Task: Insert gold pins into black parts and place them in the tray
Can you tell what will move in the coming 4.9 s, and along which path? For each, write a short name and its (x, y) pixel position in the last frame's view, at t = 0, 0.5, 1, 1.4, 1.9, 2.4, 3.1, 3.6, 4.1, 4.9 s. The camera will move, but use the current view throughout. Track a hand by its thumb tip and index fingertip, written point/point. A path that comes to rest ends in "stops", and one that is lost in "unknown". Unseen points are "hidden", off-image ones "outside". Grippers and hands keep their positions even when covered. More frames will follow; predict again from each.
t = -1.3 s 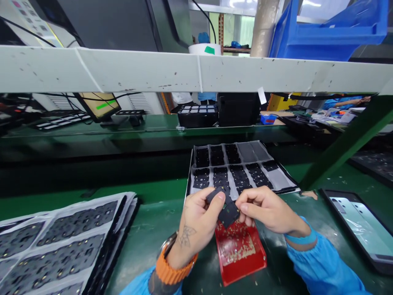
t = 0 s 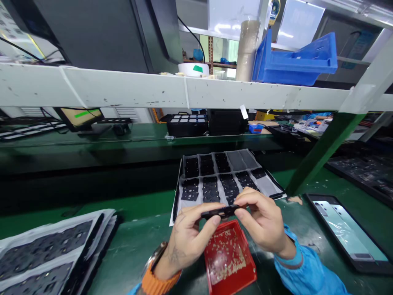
black plastic plate: (221, 212) (219, 225) (218, 228) (217, 228) (219, 230) (220, 224) (229, 220) (228, 216) (229, 216) (229, 213)
left hand: (218, 216)/(225, 207) (224, 218)/(228, 212) (223, 217)/(228, 213) (223, 216)/(228, 213) (221, 220)/(229, 214) (219, 226)/(230, 217) (217, 226)/(231, 216) (218, 225)/(228, 213) (217, 223)/(230, 214) (218, 216)/(232, 210)
right hand: (239, 208)/(235, 208) (231, 214)/(230, 206) (231, 214)/(230, 211) (231, 213)/(226, 210) (231, 216)/(225, 216) (233, 216)/(228, 213) (234, 216)/(232, 222) (237, 217)/(228, 212) (232, 213)/(229, 216) (235, 207)/(231, 210)

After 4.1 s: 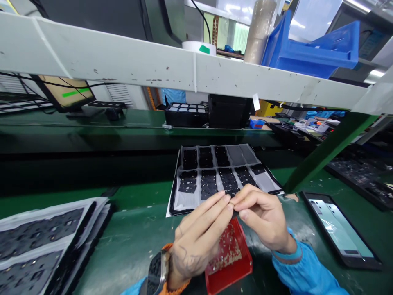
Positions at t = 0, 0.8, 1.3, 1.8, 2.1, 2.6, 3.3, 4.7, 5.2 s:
black plastic plate: (233, 213) (235, 209) (220, 214) (223, 208) (226, 209) (219, 209) (216, 210) (260, 173) (260, 173)
left hand: (219, 219)/(234, 210) (221, 212)/(236, 206) (222, 213)/(233, 206) (222, 208)/(233, 204) (224, 208)/(233, 204) (226, 201)/(224, 198) (224, 201)/(222, 198) unknown
right hand: (239, 210)/(235, 213) (242, 204)/(236, 206) (234, 205)/(233, 211) (235, 204)/(234, 207) (241, 204)/(236, 207) (233, 204)/(228, 195) (233, 205)/(222, 190) (263, 170)/(265, 172) (264, 170)/(266, 171)

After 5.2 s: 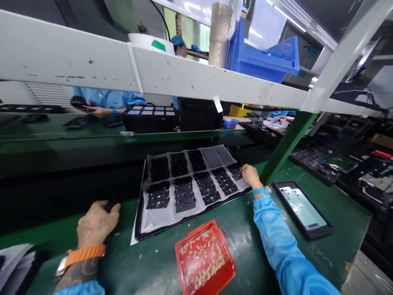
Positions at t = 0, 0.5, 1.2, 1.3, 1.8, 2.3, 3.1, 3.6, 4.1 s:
black plastic plate: hidden (108, 198) (178, 220) (178, 219) (169, 222) (163, 239) (152, 228) (169, 243) (170, 246)
right hand: (240, 169)/(242, 169) (241, 165)/(242, 165) (192, 211)/(192, 206) (192, 209)/(193, 204) (201, 206)/(190, 212) (201, 216)/(189, 223) (202, 234)/(210, 243) (193, 244)/(173, 246) (189, 252)/(165, 253)

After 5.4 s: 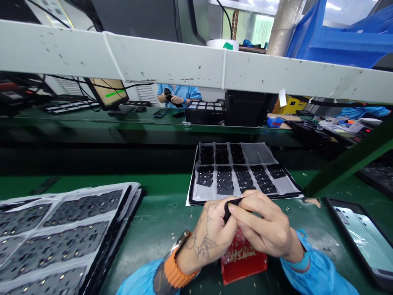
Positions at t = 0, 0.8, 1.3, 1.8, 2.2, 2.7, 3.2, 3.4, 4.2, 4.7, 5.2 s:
black plastic plate: (234, 206) (233, 207) (224, 195) (227, 197) (234, 202) (232, 200) (235, 196) (235, 195) (234, 195) (232, 199) (225, 193)
left hand: (236, 209)/(245, 215) (235, 210)/(242, 218) (231, 194)/(224, 210) (233, 196)/(232, 200) (240, 201)/(244, 203) (238, 200)/(237, 210) (230, 187)/(230, 199) (232, 188)/(233, 192) (230, 189)/(229, 194) (224, 187)/(221, 201) (229, 192)/(231, 191)
right hand: (244, 220)/(227, 211) (246, 220)/(229, 215) (262, 216)/(272, 227) (250, 204)/(255, 209) (244, 194)/(245, 197) (242, 191)/(242, 194) (243, 188)/(243, 192) (243, 186)/(244, 191) (242, 188)/(243, 192) (235, 193)/(239, 197) (240, 196)/(234, 195)

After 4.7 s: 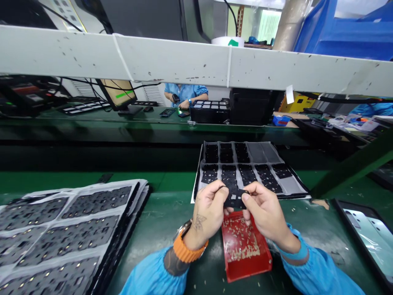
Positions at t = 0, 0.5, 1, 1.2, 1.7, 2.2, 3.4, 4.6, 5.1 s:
black plastic plate: (236, 197) (229, 192) (235, 194) (234, 191) (231, 192) (235, 195) (231, 196) (236, 195) (242, 203)
left hand: (228, 186)/(225, 199) (233, 190)/(235, 190) (236, 196)/(227, 209) (236, 193)/(228, 207) (234, 190)/(224, 207) (237, 198)/(237, 205) (234, 194)/(224, 212) (238, 198)/(235, 209) (242, 207)/(236, 216)
right hand: (240, 191)/(243, 196) (244, 195)/(238, 193) (246, 205)/(250, 211) (245, 203)/(250, 211) (243, 206)/(243, 214) (245, 207)/(253, 213) (244, 209)/(244, 220) (247, 200)/(245, 205) (250, 198)/(249, 203)

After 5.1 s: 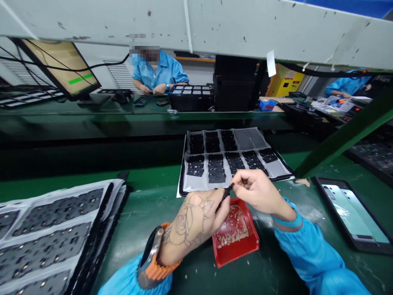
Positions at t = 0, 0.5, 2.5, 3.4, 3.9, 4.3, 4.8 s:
black plastic plate: (226, 193) (227, 196) (221, 194) (223, 194) (220, 192) (252, 154) (274, 158)
black plastic plate: (123, 175) (123, 175) (123, 175) (123, 175) (123, 175) (123, 175) (165, 173)
left hand: (226, 198)/(221, 207) (227, 201)/(222, 212) (228, 194)/(223, 206) (224, 198)/(225, 209) (225, 194)/(222, 208) (197, 171)/(197, 167) (168, 168)/(156, 169)
right hand: (234, 188)/(234, 193) (239, 192)/(239, 195) (229, 186)/(232, 190) (229, 188)/(231, 193) (228, 188)/(231, 189) (261, 157)/(260, 154) (271, 151)/(274, 156)

